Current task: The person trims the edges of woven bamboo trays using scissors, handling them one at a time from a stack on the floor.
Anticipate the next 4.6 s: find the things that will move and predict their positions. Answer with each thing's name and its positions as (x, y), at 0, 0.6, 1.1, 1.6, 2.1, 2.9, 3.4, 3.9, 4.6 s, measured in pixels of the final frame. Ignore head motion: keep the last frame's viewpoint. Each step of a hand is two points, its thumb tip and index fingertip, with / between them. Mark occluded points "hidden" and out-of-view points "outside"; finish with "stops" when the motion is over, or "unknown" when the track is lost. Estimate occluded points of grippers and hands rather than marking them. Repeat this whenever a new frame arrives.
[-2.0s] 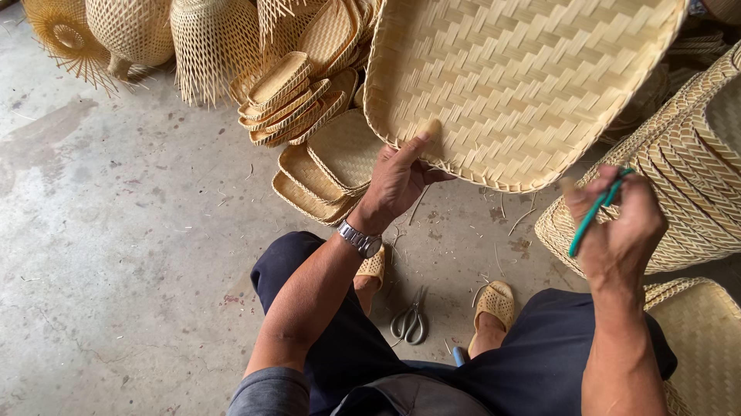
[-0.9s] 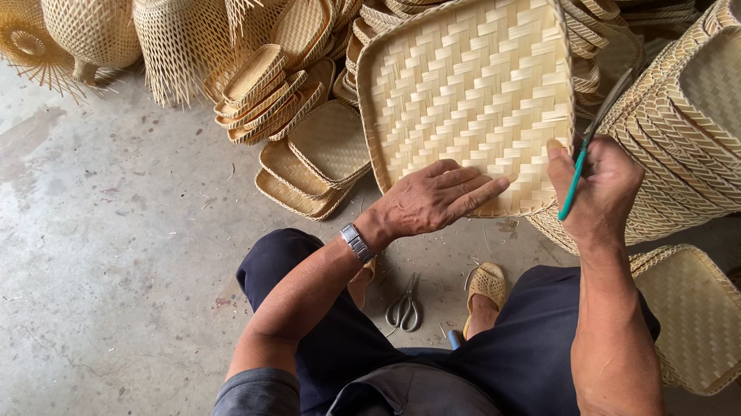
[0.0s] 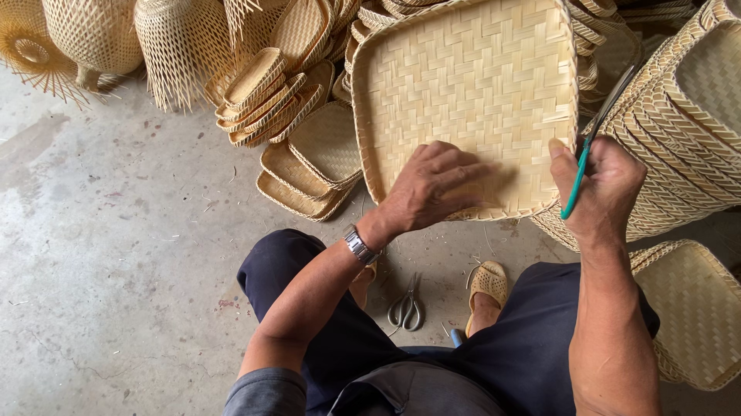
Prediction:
teal-handled scissors: (592, 136) (585, 147) (598, 148) (639, 122) (511, 148) (477, 133) (512, 133) (512, 124) (516, 124)
square woven bamboo tray: (467, 109) (460, 110) (487, 91) (471, 89) (392, 59) (403, 61) (385, 57) (404, 56) (417, 55)
left hand: (477, 204)/(488, 169) (480, 190)/(488, 148) (462, 162)/(453, 151) (363, 103)/(374, 101) (330, 100)/(335, 81) (352, 112)/(355, 97) (334, 106)/(335, 87) (346, 113)/(352, 101) (353, 118)/(356, 108)
right hand: (556, 149)/(569, 182) (551, 154)/(562, 176) (568, 142)/(572, 162) (596, 131)/(601, 137) (514, 164)/(532, 160) (485, 146)/(500, 155) (516, 147)/(536, 140) (520, 145)/(542, 148) (524, 139)/(547, 139)

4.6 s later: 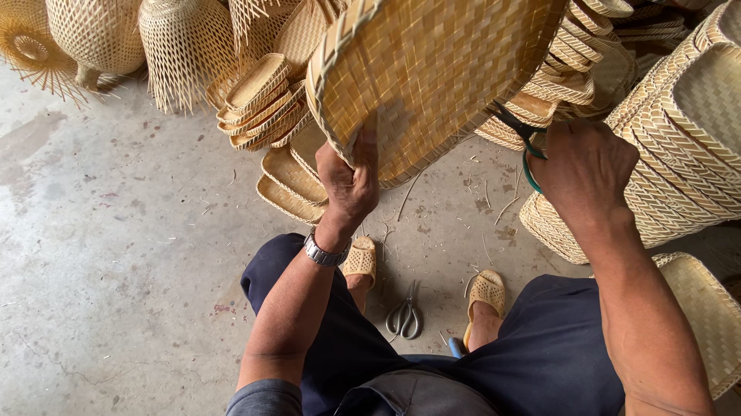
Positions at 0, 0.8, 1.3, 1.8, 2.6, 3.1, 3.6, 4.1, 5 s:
teal-handled scissors: (527, 133) (521, 138) (508, 153) (500, 151) (477, 183) (652, 96) (659, 101) (660, 147) outside
square woven bamboo tray: (438, 64) (476, 69) (446, 64) (478, 60) (444, 60) (449, 80) (467, 91) (513, 104) outside
left hand: (371, 123)/(374, 114) (387, 144)/(388, 124) (370, 127)/(372, 115) (388, 137)/(386, 120) (374, 130)/(377, 112) (361, 108)/(375, 100) (377, 112)/(393, 108) (394, 106)/(424, 97) (451, 121)/(476, 129)
right hand: (535, 148)/(558, 149) (529, 154)/(552, 151) (504, 171)/(540, 158) (492, 172)/(535, 175) (475, 192)/(510, 187) (604, 103)/(614, 106) (613, 115)/(618, 120) (643, 148)/(660, 173) outside

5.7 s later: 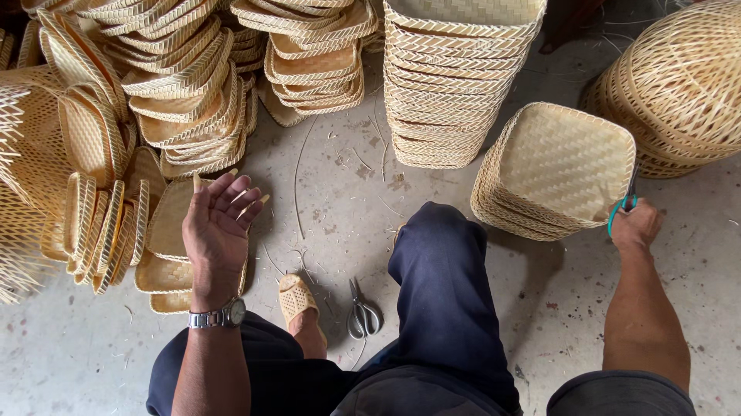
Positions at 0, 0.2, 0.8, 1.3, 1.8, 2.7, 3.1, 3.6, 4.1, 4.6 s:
teal-handled scissors: (628, 200) (627, 199) (627, 192) (360, 200) (314, 220) (302, 226) (320, 227) (340, 214) (328, 81) (350, 70)
square woven bamboo tray: (174, 220) (174, 220) (174, 220) (174, 220) (175, 221) (277, 224) (276, 229) (258, 214) (170, 97) (203, 118)
nested woven bamboo trays: hidden hidden hidden (239, 241) (216, 240) (277, 260) (262, 272) stops
left hand: (197, 187)/(230, 178) (201, 187)/(234, 178) (190, 179)/(206, 182) (248, 255)/(226, 240) (202, 235)/(183, 256) (295, 267)/(285, 262) (321, 272)/(319, 265) (296, 233)/(298, 226) (274, 211)/(268, 184) (57, 229)/(16, 194)
right hand: (607, 199)/(622, 203) (609, 196)/(623, 201) (613, 170)/(624, 179) (355, 209)/(358, 190) (316, 233)/(321, 215) (305, 242)/(314, 220) (323, 241)/(336, 218) (334, 228)/(347, 210) (301, 82)/(316, 101) (321, 84)/(345, 102)

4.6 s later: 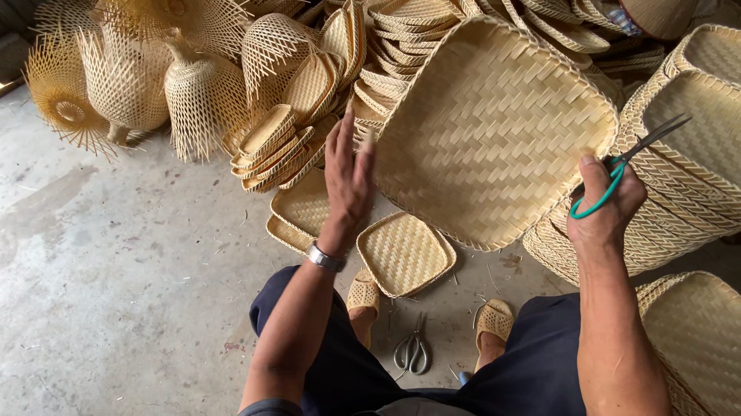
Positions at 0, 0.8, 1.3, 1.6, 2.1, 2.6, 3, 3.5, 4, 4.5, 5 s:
teal-handled scissors: (622, 162) (576, 171) (611, 176) (619, 181) (639, 178) (625, 181) (641, 181) (604, 177) (570, 199) (531, 187) (584, 183)
square woven bamboo tray: (492, 133) (457, 88) (478, 91) (485, 92) (497, 116) (490, 130) (485, 125) (480, 127) (454, 133) (451, 140) (449, 139)
left hand: (370, 146)/(354, 112) (355, 139)/(368, 126) (375, 153)/(385, 135) (380, 156)/(390, 140) (396, 164)/(373, 126) (461, 232)/(476, 208) (427, 190)/(430, 170) (374, 156)/(384, 148) (356, 147)/(370, 142) (355, 145)/(370, 143) (337, 144)/(348, 138)
right hand: (587, 158)/(594, 180) (548, 180)/(539, 181) (567, 177)/(568, 179) (577, 181)/(577, 186) (600, 174)/(599, 182) (590, 180)/(590, 182) (611, 175)/(607, 183) (570, 185)/(574, 183) (549, 200)/(561, 201) (530, 212)/(541, 211) (565, 198)/(585, 199)

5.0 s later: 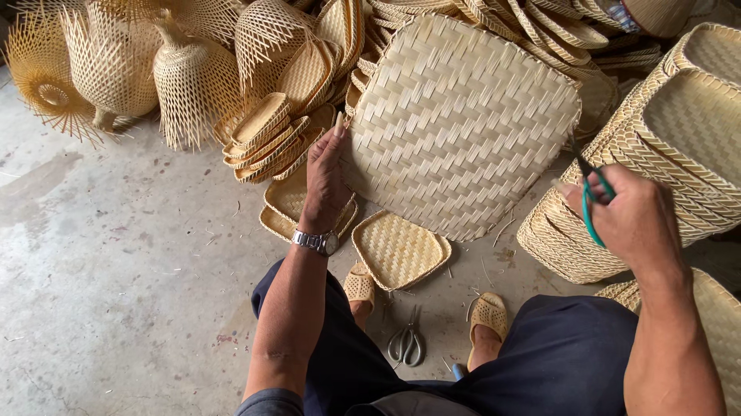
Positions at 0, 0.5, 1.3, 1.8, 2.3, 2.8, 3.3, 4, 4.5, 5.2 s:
teal-handled scissors: (588, 177) (546, 168) (583, 173) (546, 179) (530, 169) (518, 169) (577, 157) (585, 139) (603, 137) (624, 123)
square woven bamboo tray: (461, 127) (460, 127) (450, 101) (445, 98) (454, 103) (459, 105) (455, 104) (486, 128) (485, 131) (476, 140)
left hand: (337, 131)/(348, 125) (345, 133)/(358, 127) (334, 131)/(350, 121) (330, 131)/(347, 117) (337, 132)/(351, 123) (344, 132)/(359, 124) (375, 148)/(382, 132) (374, 145)/(385, 139) (372, 144)/(386, 139) (355, 137)/(363, 130)
right hand: (568, 192)/(588, 193) (553, 181)/(570, 177) (550, 179)/(558, 183) (539, 190)/(554, 192) (537, 178)/(554, 183) (525, 177)/(539, 187) (540, 163)/(549, 170) (586, 155)/(605, 163) (603, 151)/(611, 164) (665, 146)/(665, 150)

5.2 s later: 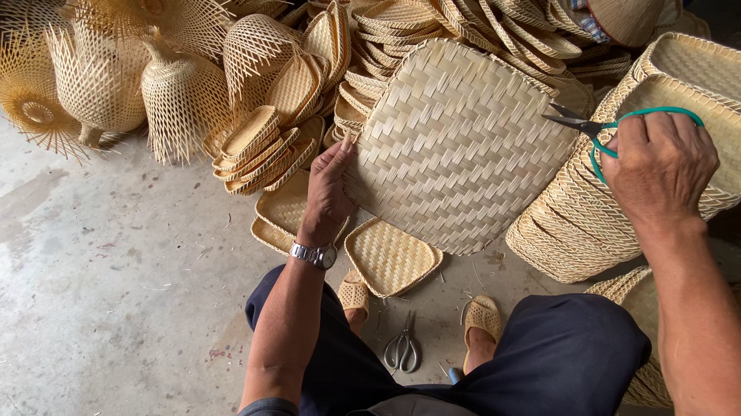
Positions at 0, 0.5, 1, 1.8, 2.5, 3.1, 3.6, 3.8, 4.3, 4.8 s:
teal-handled scissors: (597, 128) (599, 125) (600, 122) (580, 144) (571, 141) (548, 166) (576, 163) (607, 164) outside outside
square woven bamboo tray: (461, 147) (463, 151) (463, 156) (460, 145) (463, 144) (456, 137) (456, 113) (478, 119) outside (730, 340)
nested woven bamboo trays: (393, 257) (393, 257) (393, 257) (393, 257) (393, 257) (393, 257) (393, 257) (393, 257) (393, 257) (415, 249)
left hand: (345, 146)/(352, 139) (344, 146)/(353, 140) (347, 148)/(357, 142) (348, 147)/(357, 140) (356, 153)/(364, 144) (381, 164)/(387, 150) (450, 222)/(463, 203) (476, 245)/(497, 221) (411, 226)/(403, 213) (399, 256)/(372, 258)
right hand: (636, 149)/(636, 152) (643, 145)/(646, 149) (636, 139)/(643, 152) (593, 162)/(613, 170) (577, 156)/(601, 166) (525, 175)/(546, 176) (548, 164)/(551, 177) (576, 165)/(577, 177) outside outside

